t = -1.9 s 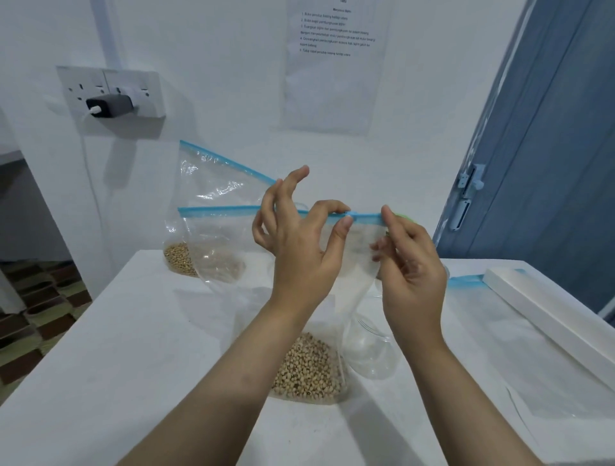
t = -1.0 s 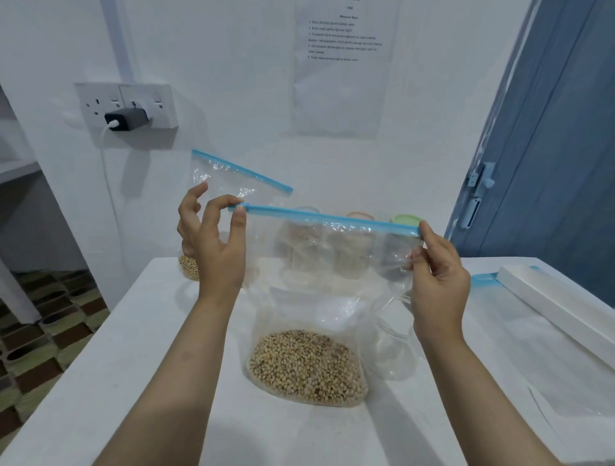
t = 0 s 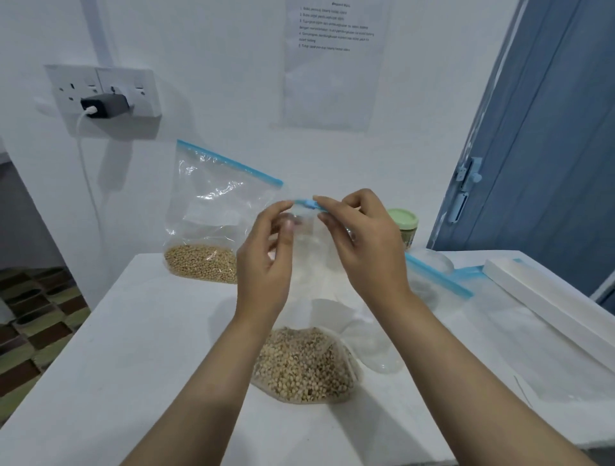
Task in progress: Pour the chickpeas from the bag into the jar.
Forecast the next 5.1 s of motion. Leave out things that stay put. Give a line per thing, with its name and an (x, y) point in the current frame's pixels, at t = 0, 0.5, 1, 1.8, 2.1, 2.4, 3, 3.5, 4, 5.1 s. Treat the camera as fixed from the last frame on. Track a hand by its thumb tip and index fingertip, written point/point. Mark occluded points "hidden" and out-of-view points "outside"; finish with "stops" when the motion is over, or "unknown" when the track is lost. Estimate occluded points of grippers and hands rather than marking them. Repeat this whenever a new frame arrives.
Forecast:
clear zip bag with blue seal and white label: (327, 300) (337, 290) (303, 263) (299, 292) (299, 299) (297, 297) (304, 281) (320, 235) (322, 229) (337, 222)
left hand: (290, 222)/(294, 205) (263, 269)/(271, 255) (214, 217)/(233, 201) (209, 282)/(208, 269) (208, 289)/(201, 267) (211, 282)/(204, 262) (214, 257)/(208, 240) (229, 192)/(227, 177) (232, 160)/(229, 142) (262, 126)/(258, 108)
right hand: (329, 212)/(322, 193) (348, 186)/(340, 171) (347, 163)/(344, 145) (359, 223)/(351, 202) (355, 232)/(355, 209) (361, 235)/(361, 212) (374, 216)/(376, 187) (406, 165)/(415, 139) (417, 183)/(432, 154) (427, 200)/(452, 171)

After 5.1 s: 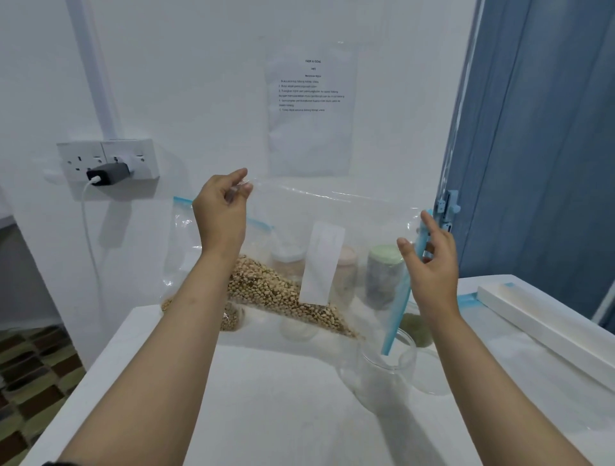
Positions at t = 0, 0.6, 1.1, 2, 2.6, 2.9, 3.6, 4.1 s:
left hand: (247, 184)/(243, 170) (256, 172)/(252, 156) (267, 172)/(263, 155) (271, 170)/(267, 154) stops
right hand: (402, 238)/(421, 210) (405, 232)/(420, 209) (409, 247)/(426, 222) (411, 252)/(430, 225) stops

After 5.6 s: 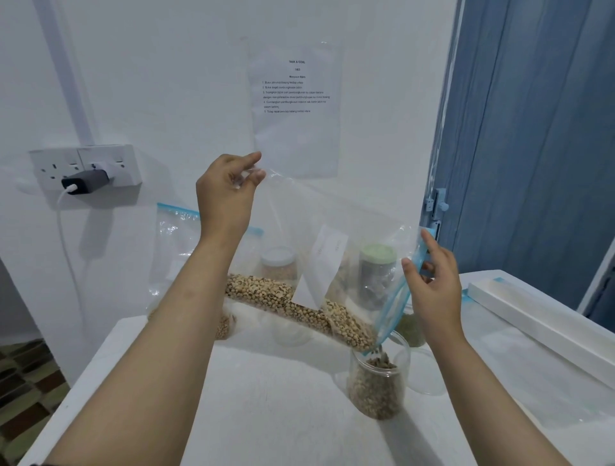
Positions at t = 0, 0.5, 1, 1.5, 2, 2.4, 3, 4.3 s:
clear zip bag with blue seal and white label: (319, 264) (320, 263) (324, 262) (326, 263) (327, 264) (329, 263) (327, 262) (332, 260)
left hand: (261, 172)/(258, 153) (264, 169)/(261, 150) (270, 166)/(268, 147) (273, 165)/(270, 145) (274, 162)/(272, 143) (276, 164)/(275, 145) (275, 167)/(274, 148) (286, 161)/(284, 142)
right hand: (408, 258)/(424, 229) (410, 258)/(426, 229) (413, 260)/(429, 232) (414, 261)/(431, 232) (417, 264)/(435, 234) (418, 265)/(439, 233) (407, 251)/(421, 221) (393, 237)/(392, 209)

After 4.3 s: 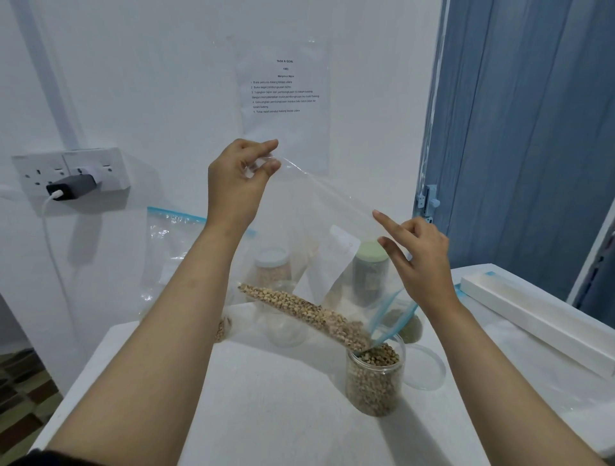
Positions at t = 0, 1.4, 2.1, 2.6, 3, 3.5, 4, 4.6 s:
left hand: (276, 162)/(274, 143) (277, 161)/(275, 140) (248, 212)/(223, 178) (237, 194)/(247, 174) (239, 194)/(247, 173) (244, 186)/(253, 171) (257, 210)/(230, 182) (259, 239)/(225, 220)
right hand: (385, 235)/(383, 207) (387, 228)/(383, 206) (387, 231)/(381, 210) (397, 231)/(394, 210) (398, 233)/(395, 212) (401, 232)/(398, 213) (403, 235)/(401, 214) (411, 237)/(408, 215)

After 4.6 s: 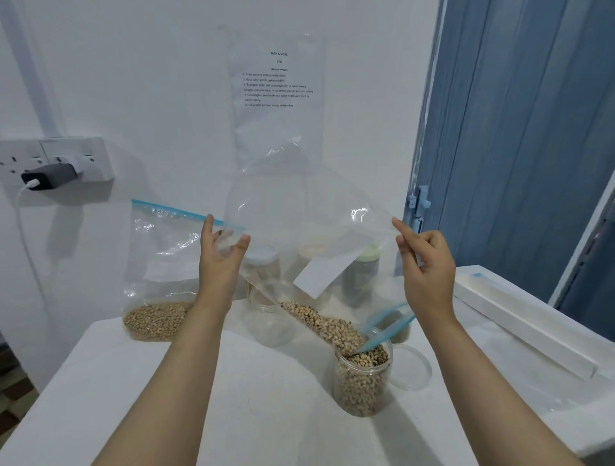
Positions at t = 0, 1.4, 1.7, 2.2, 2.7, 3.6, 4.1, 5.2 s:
clear zip bag with blue seal and white label: (322, 250) (329, 243) (328, 242) (338, 246) (348, 243) (355, 237) (359, 234) (368, 236)
left hand: (247, 237)/(212, 215) (254, 221)/(220, 198) (255, 221)/(232, 199) (281, 243)/(241, 212) (295, 240)/(264, 200) (306, 227)/(277, 180) (307, 222)/(276, 173) (332, 282)/(305, 243)
right hand: (402, 238)/(400, 216) (407, 232)/(405, 212) (406, 233)/(405, 213) (420, 243)/(424, 224) (432, 249)/(434, 232) (441, 249)/(443, 232) (445, 246)/(445, 229) (451, 253)/(451, 237)

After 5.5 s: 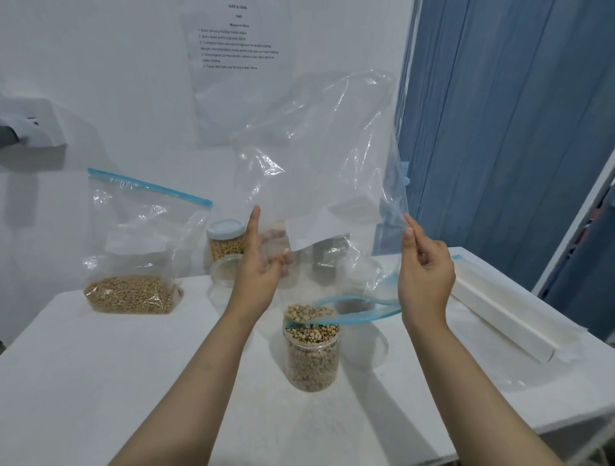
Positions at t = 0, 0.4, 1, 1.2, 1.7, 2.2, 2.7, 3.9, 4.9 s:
clear zip bag with blue seal and white label: (325, 205) (330, 207) (332, 206) (334, 206) (335, 205) (338, 208) (345, 207) (351, 223) (357, 224)
left hand: (282, 252)/(259, 205) (284, 255)/(262, 207) (292, 247)/(271, 202) (292, 247)/(273, 202) (293, 247)/(278, 201) (302, 270)/(272, 229) (301, 265)/(276, 227) (298, 306)/(308, 278) (295, 305)/(304, 274)
right hand: (411, 228)/(413, 211) (412, 234)/(413, 219) (414, 234)/(418, 218) (416, 233)/(420, 217) (416, 232)/(422, 215) (417, 239)/(422, 223) (422, 244)/(425, 228) (408, 264)/(421, 241) (409, 266)/(410, 244)

